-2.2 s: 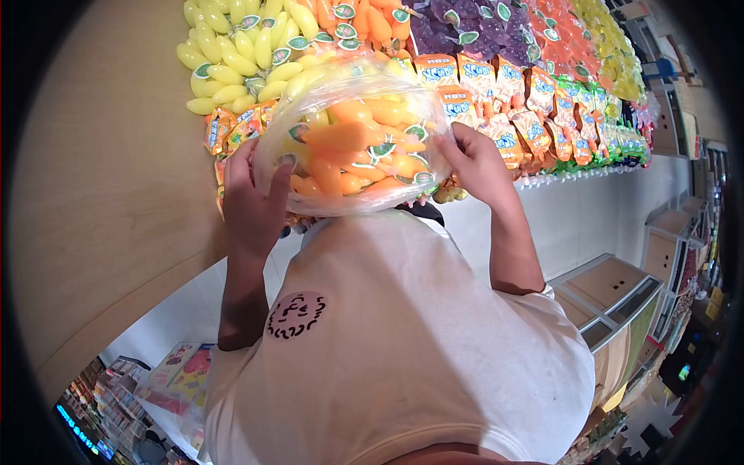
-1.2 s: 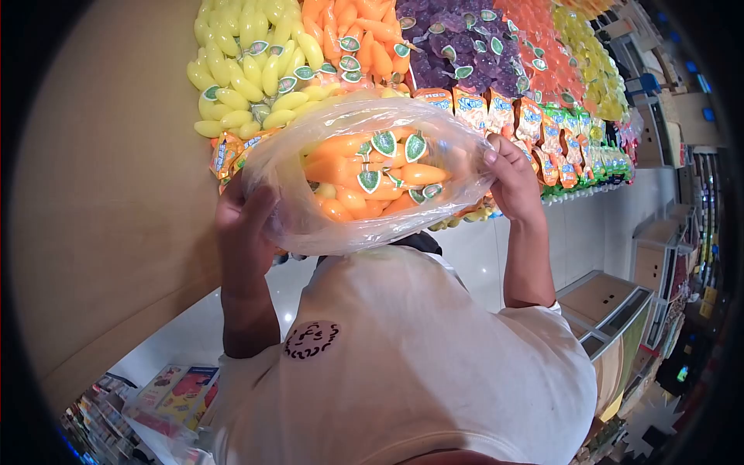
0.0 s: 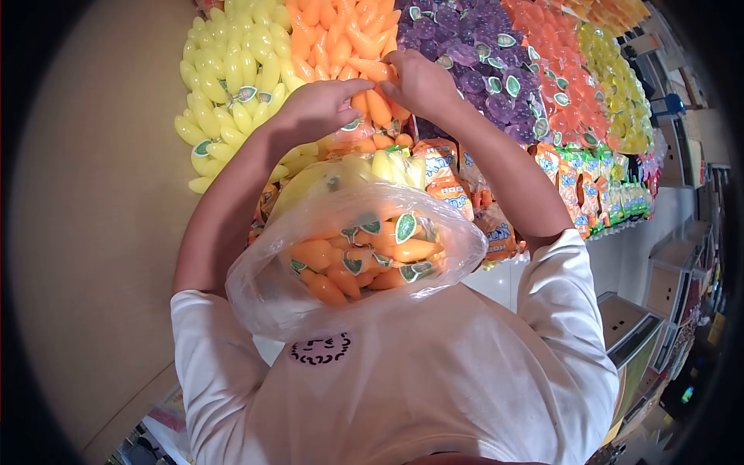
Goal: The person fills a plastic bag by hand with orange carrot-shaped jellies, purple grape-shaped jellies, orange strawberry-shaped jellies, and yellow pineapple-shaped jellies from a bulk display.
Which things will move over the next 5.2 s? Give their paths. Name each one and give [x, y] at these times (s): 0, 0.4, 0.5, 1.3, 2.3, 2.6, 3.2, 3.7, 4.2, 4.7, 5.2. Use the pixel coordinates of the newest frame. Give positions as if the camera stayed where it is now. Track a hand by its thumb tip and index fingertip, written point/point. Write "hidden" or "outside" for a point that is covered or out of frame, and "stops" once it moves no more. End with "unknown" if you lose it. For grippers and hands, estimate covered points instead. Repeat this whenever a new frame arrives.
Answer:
orange carrot-shaped jelly: [378, 107] [373, 119] [370, 120] [345, 265] [344, 235] stops
orange carrot-shaped jelly: [372, 69] [385, 62] [392, 63] [414, 244] [425, 258] stops
orange carrot-shaped jelly: hidden hidden hidden hidden hidden hidden hidden [361, 84] [370, 77] [335, 90] [345, 260]
orange carrot-shaped jelly: hidden hidden hidden [402, 109] [402, 109] [402, 109] [402, 109] [401, 117] [406, 117] [437, 87] [426, 237]
left hand: [354, 117]/[364, 92] [361, 121]/[365, 104] [358, 124]/[362, 106] [319, 296]/[313, 275] [249, 288]/[242, 271] [259, 280]/[254, 266] [348, 105]/[344, 74] [369, 98]/[366, 72] [366, 91]/[358, 84] [323, 66]/[318, 72] [309, 278]/[305, 270]
right hand: [383, 82]/[393, 60] [391, 86]/[399, 64] [395, 89]/[405, 67] [450, 273]/[434, 244] [476, 221]/[466, 199] [474, 212]/[462, 195] [409, 100]/[412, 71] [402, 123]/[404, 105] [408, 117]/[413, 105] [443, 83]/[447, 79] [452, 230]/[443, 214]

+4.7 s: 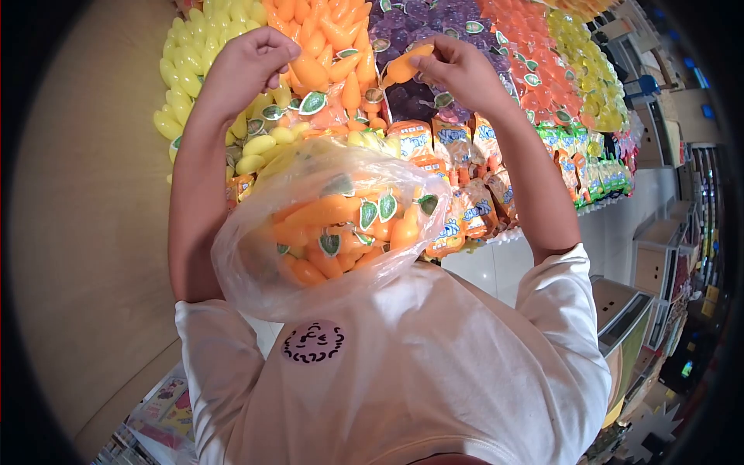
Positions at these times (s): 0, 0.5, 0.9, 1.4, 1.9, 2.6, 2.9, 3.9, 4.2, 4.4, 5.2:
clear plastic bag: [331, 230] [331, 230] [331, 230] [331, 230] [331, 230] [331, 230] [331, 230] [343, 217] [343, 220] [335, 225] [477, 210]
orange carrot-shaped jelly: [309, 72] [324, 232] [327, 236] [331, 246] [331, 246] [331, 246] [331, 246] [331, 246] [331, 246] [331, 246] hidden
orange carrot-shaped jelly: [407, 65] [404, 198] [378, 214] [390, 211] [390, 211] [390, 211] [390, 211] [390, 211] [390, 211] [390, 211] hidden
orange carrot-shaped jelly: hidden hidden hidden hidden [322, 48] [233, 37] [340, 235] [575, 152] stops
orange carrot-shaped jelly: hidden hidden hidden hidden [341, 37] [415, 21] [405, 236] [592, 164] stops
left hand: [297, 48]/[293, 55] [286, 249]/[282, 240] [297, 246]/[294, 237] [272, 200]/[266, 184] [313, 45]/[302, 42] [229, 25]/[222, 18] [324, 254]/[318, 218] [269, 252]/[239, 217] [275, 258]/[249, 219] [242, 255]/[226, 212] [251, 268]/[207, 183]
right hand: [412, 62]/[416, 60] [430, 188]/[420, 175] [390, 214]/[386, 193] [378, 182]/[373, 160] [335, 43]/[346, 24] [394, 19]/outside [414, 232]/[396, 205] [436, 187]/[441, 169] [420, 190]/[411, 200] [424, 180]/[402, 193] [611, 150]/[581, 145]

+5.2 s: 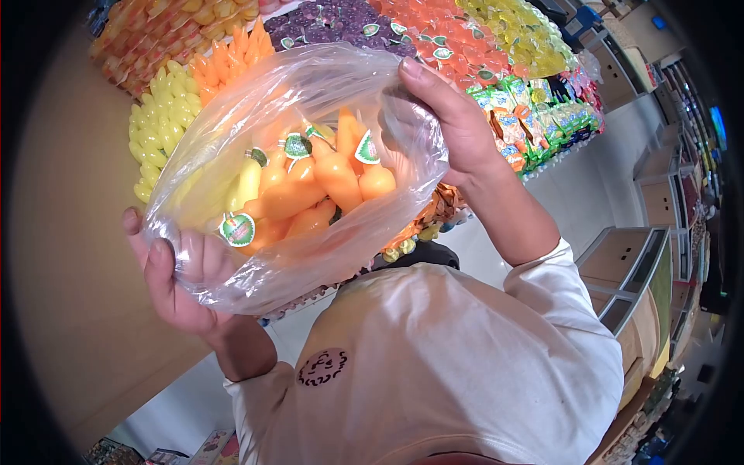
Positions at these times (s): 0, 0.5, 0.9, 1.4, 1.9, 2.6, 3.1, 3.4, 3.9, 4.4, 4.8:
clear plastic bag: [300, 180] [520, 77] [506, 95] [505, 102] stops
purple grape-shaped jelly: hidden hidden hidden hidden [360, 73] [410, 30] [493, 133] stops
orange strawberry-shaped jelly: hidden hidden hidden hidden [464, 62] [531, 33] [523, 114] stops
left hand: [154, 246]/[128, 207] [460, 58]/[455, 18] [472, 84]/[457, 68] [428, 60]/[415, 55] [381, 69]/[375, 47] [457, 28]/[435, 8] [513, 102]/[512, 74] [490, 81]/[488, 61] [388, 68]/[390, 53] stops
right hand: [416, 66]/[375, 82] [570, 31]/[568, 48] [543, 69]/[539, 79] [523, 41]/[525, 55] [469, 64]/[466, 48] [541, 40]/[529, 14] [545, 92]/[535, 74] [534, 68]/[525, 54] [472, 38]/[465, 25] [466, 45]/[459, 29] [467, 44]/[462, 29]

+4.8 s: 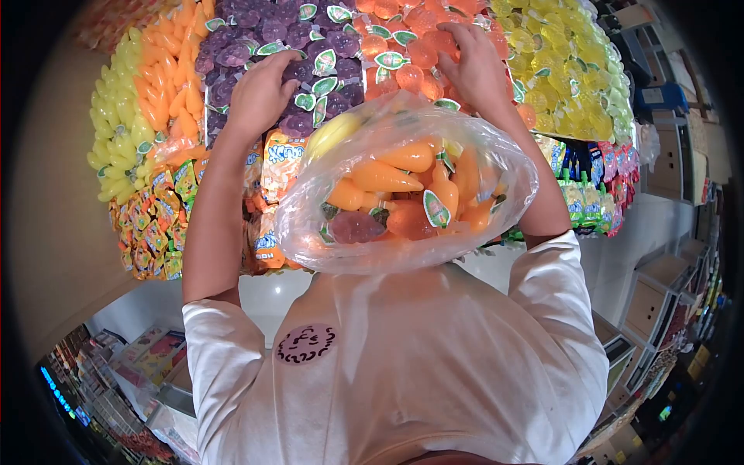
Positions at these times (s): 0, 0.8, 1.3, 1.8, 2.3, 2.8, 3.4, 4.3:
purple grape-shaped jelly: [298, 72] [373, 213] stops
orange strawberry-shaped jelly: [443, 44] [431, 164] [433, 170] stops
purple grape-shaped jelly: hidden hidden hidden hidden [290, 105] [285, 98] [267, 127] [351, 193]
orange strawberry-shaped jelly: hidden hidden hidden hidden hidden [470, 95] [520, 146] [450, 208]
left hand: [292, 79]/[296, 52] [354, 227]/[358, 194] [319, 206]/[317, 181] [279, 109]/[278, 100] [295, 109]/[299, 86] [282, 108]/[295, 81] [274, 135]/[278, 103] [343, 210]/[353, 182]
right hand: [441, 53]/[442, 27] [455, 184]/[441, 146] [483, 140]/[474, 119] [461, 80]/[455, 72] [441, 78]/[441, 68] [467, 107]/[469, 85] [525, 154]/[529, 107] [467, 226]/[457, 195]

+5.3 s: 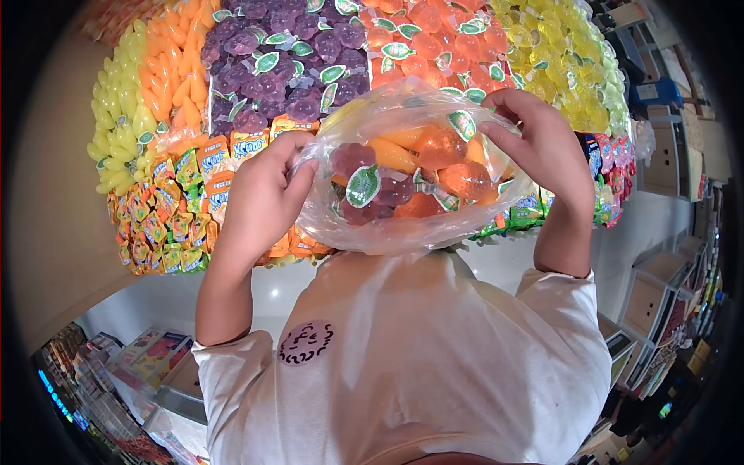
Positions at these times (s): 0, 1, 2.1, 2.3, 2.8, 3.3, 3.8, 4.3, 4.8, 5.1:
purple grape-shaped jelly: hidden hidden [222, 94] [338, 161] [387, 109] stops
orange strawberry-shaped jelly: hidden hidden [526, 40] [498, 112] [416, 92] stops
purple grape-shaped jelly: hidden hidden hidden hidden hidden hidden [276, 69] [284, 69] [245, 75] [349, 149]
orange strawberry-shaped jelly: hidden hidden hidden hidden hidden hidden hidden [471, 67] [525, 45] [501, 103]
left hand: [305, 170]/[304, 144] [273, 75]/[272, 67] [250, 105]/[229, 48] [330, 180]/[389, 138] [337, 163]/[353, 131] [282, 116]/[291, 101] [276, 80]/[278, 62] [278, 83]/[291, 58] [257, 85]/[237, 59] [351, 174]/[351, 101]
right hand: [493, 116]/[499, 100] [478, 47]/[479, 40] [530, 49]/[540, 15] [504, 135]/[503, 66] [490, 135]/[482, 103] [500, 91]/[494, 73] [473, 60]/[470, 45] [460, 73]/[464, 45] [519, 60]/[515, 37] [506, 130]/[505, 65]

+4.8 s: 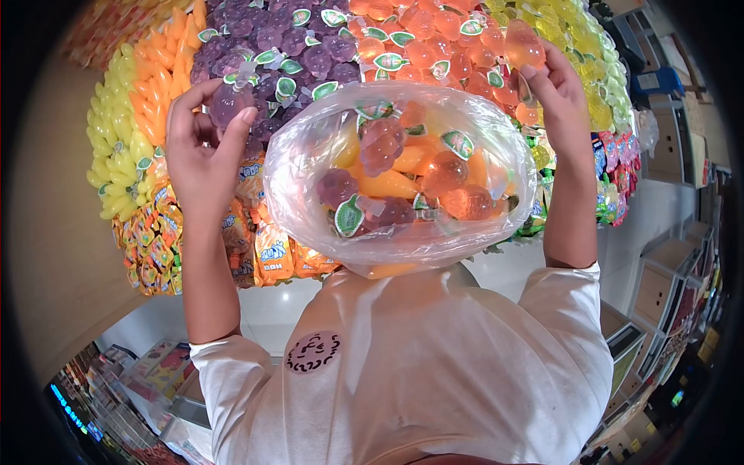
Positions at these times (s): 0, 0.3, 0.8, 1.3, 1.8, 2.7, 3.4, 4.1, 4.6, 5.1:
purple grape-shaped jelly: [232, 105] [342, 188] [379, 183] [379, 183] [379, 183] [379, 183] [379, 183] [379, 183] [379, 183] hidden
orange strawberry-shaped jelly: [523, 46] [501, 117] [442, 126] stops
purple grape-shaped jelly: hidden hidden hidden hidden hidden [236, 98] [227, 96] [382, 173] [394, 145] [413, 164]
orange strawberry-shaped jelly: hidden hidden hidden hidden hidden [480, 83] [506, 93] [459, 163] [509, 185] [449, 210]
left hand: [245, 116]/[221, 90] [345, 218]/[336, 151] [342, 209]/[354, 171] [309, 190]/[316, 164] [273, 119]/[271, 107] [237, 103]/[232, 81] [228, 107]/[214, 81] [357, 200]/[367, 151] [372, 158]/[384, 115] [408, 142]/[431, 123]
right hand: [518, 70]/[513, 42] [506, 159]/[504, 85] [495, 169]/[476, 136] [494, 133]/[480, 111] [479, 67]/[472, 58] [475, 88]/[478, 65] [499, 98]/[502, 73] [462, 190]/[458, 123] [515, 208]/[503, 158] [459, 243]/[444, 203]

